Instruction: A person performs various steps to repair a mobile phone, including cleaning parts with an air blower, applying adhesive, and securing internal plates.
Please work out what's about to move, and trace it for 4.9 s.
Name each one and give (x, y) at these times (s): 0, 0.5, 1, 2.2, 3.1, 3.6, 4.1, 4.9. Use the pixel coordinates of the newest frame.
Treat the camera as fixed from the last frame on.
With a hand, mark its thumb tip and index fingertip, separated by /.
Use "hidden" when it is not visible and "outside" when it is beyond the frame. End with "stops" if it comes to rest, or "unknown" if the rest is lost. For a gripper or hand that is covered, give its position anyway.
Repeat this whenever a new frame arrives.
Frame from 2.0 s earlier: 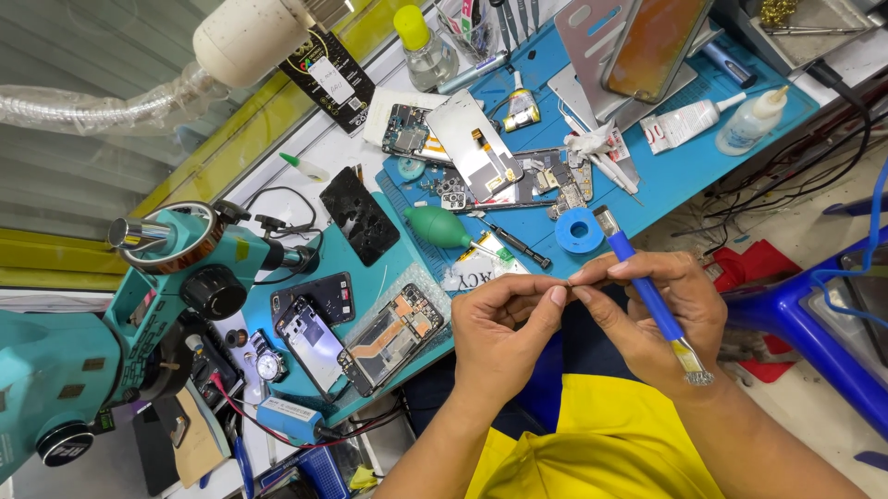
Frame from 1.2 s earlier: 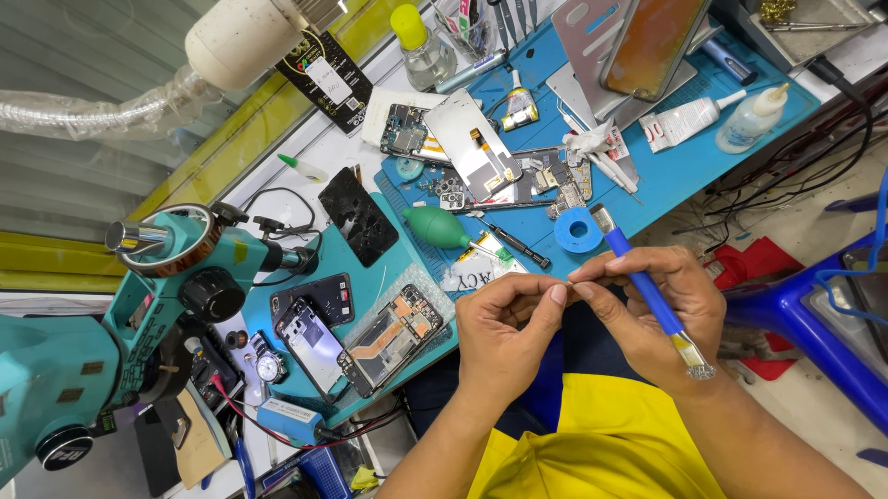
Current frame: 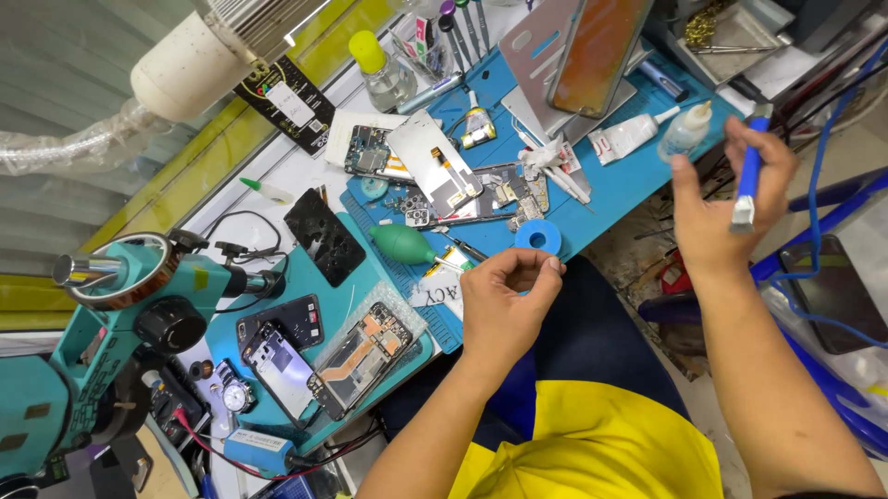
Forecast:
blue double-ended brush: (751, 169) (756, 296) (783, 305) (806, 287) (797, 213) (748, 263) (749, 272) (753, 272)
small needle-tip squeeze bottle: (685, 133) (725, 259) (759, 261) (782, 250) (703, 131) stops
tiny dark phone part: (561, 261) (615, 227) (646, 232) (650, 232) (637, 222) (662, 234) stops
left hand: (555, 262)/(561, 269) (610, 231)/(614, 245) (642, 238)/(643, 248) (644, 235)/(645, 245) (637, 224)/(635, 236) (661, 236)/(655, 240) (665, 237)/(659, 239) (666, 243)/(661, 243)
right hand: (680, 154)/(743, 134) (695, 274)/(730, 259) (744, 283)/(761, 273) (747, 270)/(789, 257) (767, 201)/(759, 178) (704, 254)/(707, 233) (700, 262)/(706, 241) (698, 262)/(711, 241)

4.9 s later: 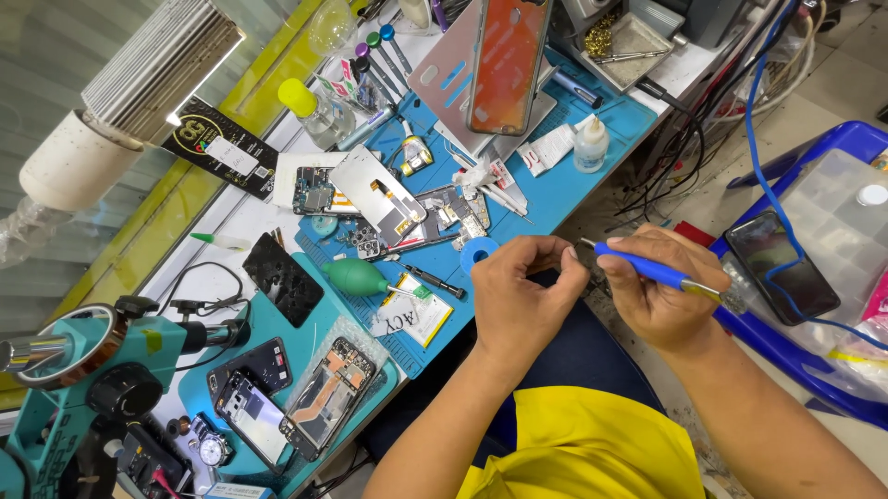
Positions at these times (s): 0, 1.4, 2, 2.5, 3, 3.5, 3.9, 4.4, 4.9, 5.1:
blue double-ended brush: (652, 270) (738, 262) (690, 324) (676, 323) (688, 315) (684, 308) (672, 262) (668, 261) (673, 252) (672, 253)
tiny dark phone part: (573, 245) hidden (580, 264) (576, 266) (575, 266) (572, 267) (573, 275) (583, 275) stops
right hand: (602, 267)/(614, 244) (697, 253)/(683, 238) (632, 318)/(629, 273) (618, 310)/(623, 270) (626, 298)/(631, 268) (623, 289)/(630, 263) (623, 261)/(632, 237) (603, 277)/(637, 243) (598, 264)/(628, 226) (598, 266)/(628, 228)

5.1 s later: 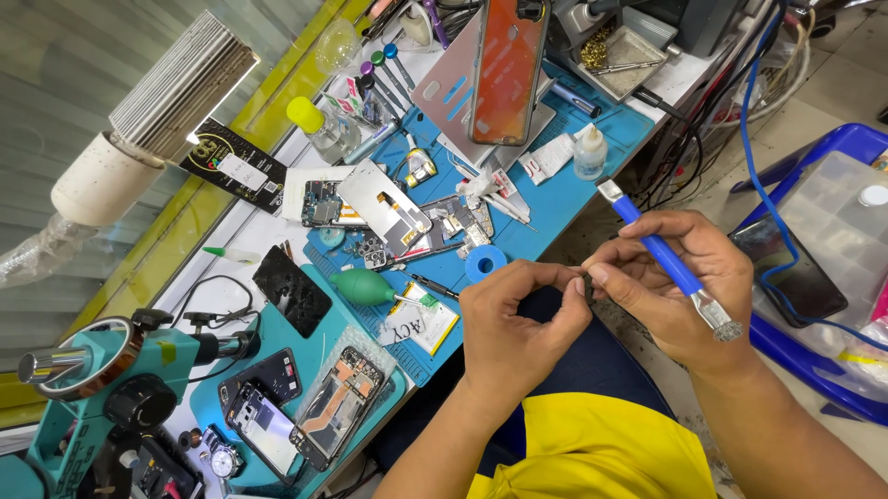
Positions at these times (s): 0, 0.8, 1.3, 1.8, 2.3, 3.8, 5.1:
blue double-ended brush: (667, 258) (659, 350) (658, 351) (653, 351) (650, 346) (648, 345) (614, 287)
tiny dark phone part: (586, 276) (574, 274) (573, 278) (573, 277) (573, 278) (563, 279) (543, 262)
left hand: (578, 283)/(577, 284) (570, 282)/(567, 286) (569, 284)/(568, 283) (568, 283)/(565, 286) (569, 285)/(564, 286) (559, 288)/(556, 288) (539, 268)/(540, 270)
right hand: (596, 272)/(624, 234) (609, 335)/(611, 296) (605, 334)/(613, 298) (601, 335)/(611, 300) (600, 332)/(610, 297) (599, 334)/(606, 297) (567, 289)/(584, 276)

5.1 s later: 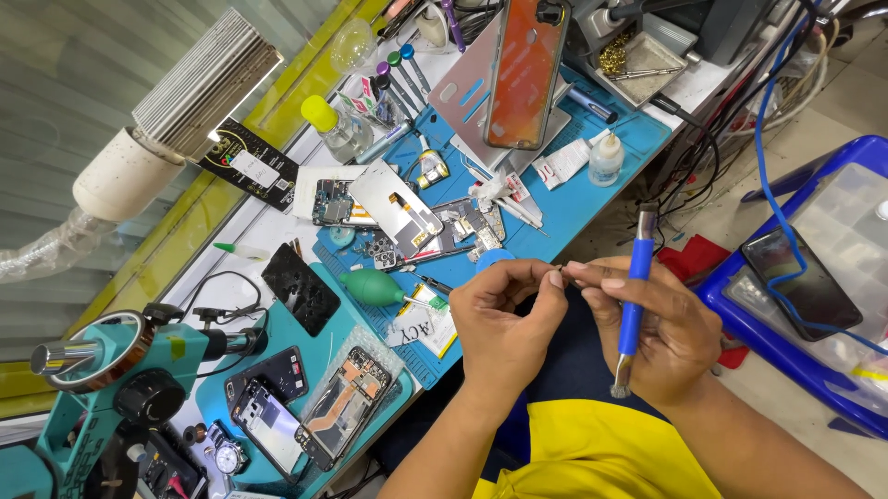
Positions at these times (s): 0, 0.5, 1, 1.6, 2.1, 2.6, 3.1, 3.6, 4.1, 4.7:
blue double-ended brush: (635, 297) (636, 299) (650, 297) (671, 271) (661, 332) (639, 338) (637, 333) (638, 338) (635, 322) (654, 171)
tiny dark phone part: (562, 269) (568, 280) (570, 278) (583, 272) (559, 263) (561, 266) (559, 265) (559, 266) (554, 268) (547, 253)
left hand: (557, 274)/(558, 276) (562, 278)/(569, 281) (562, 272)/(573, 284) (574, 278)/(582, 276) (554, 269)/(552, 275) (555, 275)/(558, 272) (550, 275)/(554, 275) (552, 275)/(554, 276) (545, 275)/(548, 274) (540, 258)/(544, 258)
right hand: (586, 297)/(605, 284) (571, 296)/(606, 285) (578, 300)/(622, 282) (593, 279)/(647, 256) (619, 321)/(619, 287) (607, 312)/(601, 294) (605, 310)/(599, 293) (607, 311)/(599, 295) (607, 291)/(601, 277) (589, 176)/(636, 162)

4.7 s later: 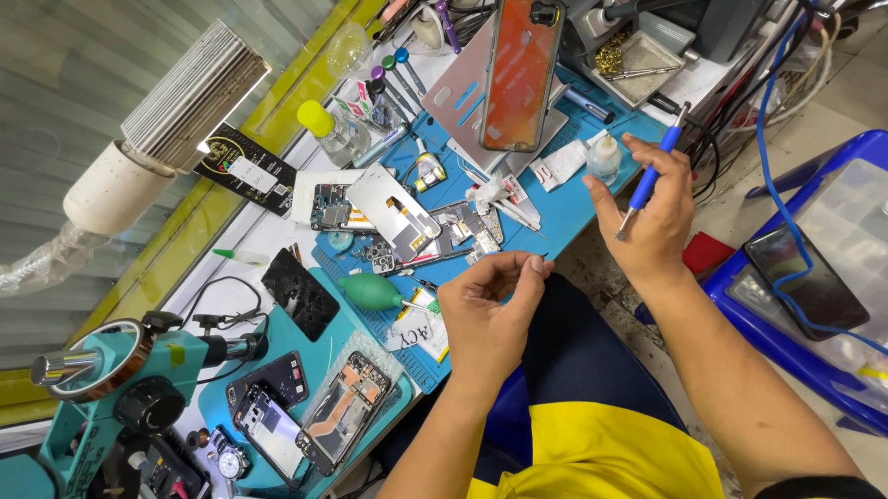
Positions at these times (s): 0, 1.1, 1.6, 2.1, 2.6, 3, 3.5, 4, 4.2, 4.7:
blue double-ended brush: (653, 171) (703, 281) (704, 281) (675, 173) (703, 226) (652, 288) (635, 300) (646, 299) (638, 296) (670, 282)
small needle-tip squeeze bottle: (602, 159) (669, 232) (672, 233) (620, 168) (613, 166) stops
tiny dark phone part: (545, 256) (563, 245) (564, 245) (563, 255) (556, 254) (571, 256) stops
left hand: (538, 262)/(543, 261) (557, 249)/(560, 252) (559, 249)/(563, 253) (559, 257)/(562, 259) (552, 254)/(554, 257) (566, 259)/(568, 266) (563, 265)/(566, 269) stops
right hand: (588, 177)/(635, 162) (675, 268)/(668, 273) (678, 269)/(670, 276) (611, 182)/(658, 167) (672, 208)/(680, 177) (619, 268)/(606, 259) (602, 279)/(595, 275) (608, 272)/(601, 267) (604, 270)/(600, 267) (623, 262)/(618, 261)

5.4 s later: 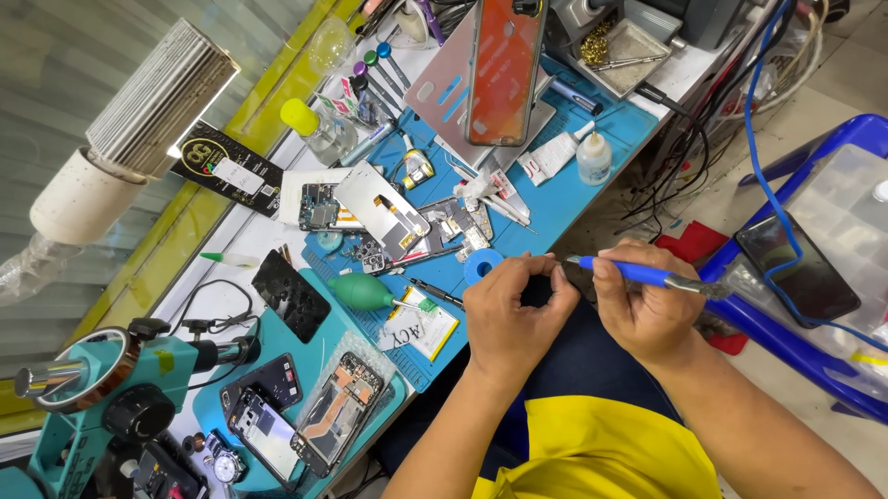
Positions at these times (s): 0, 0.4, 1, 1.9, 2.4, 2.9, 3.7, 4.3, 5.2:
blue double-ended brush: (638, 273) (639, 275) (637, 289) (636, 280) (621, 306) (616, 311) (635, 321) (624, 300) (620, 310)
right hand: (596, 254)/(605, 255) (593, 260)/(603, 258) (592, 265)/(602, 262) (592, 259)/(601, 257) (592, 286)/(587, 280) (590, 294)/(584, 286) (603, 296)/(598, 291) (595, 283)/(590, 277) (587, 286)/(584, 280)

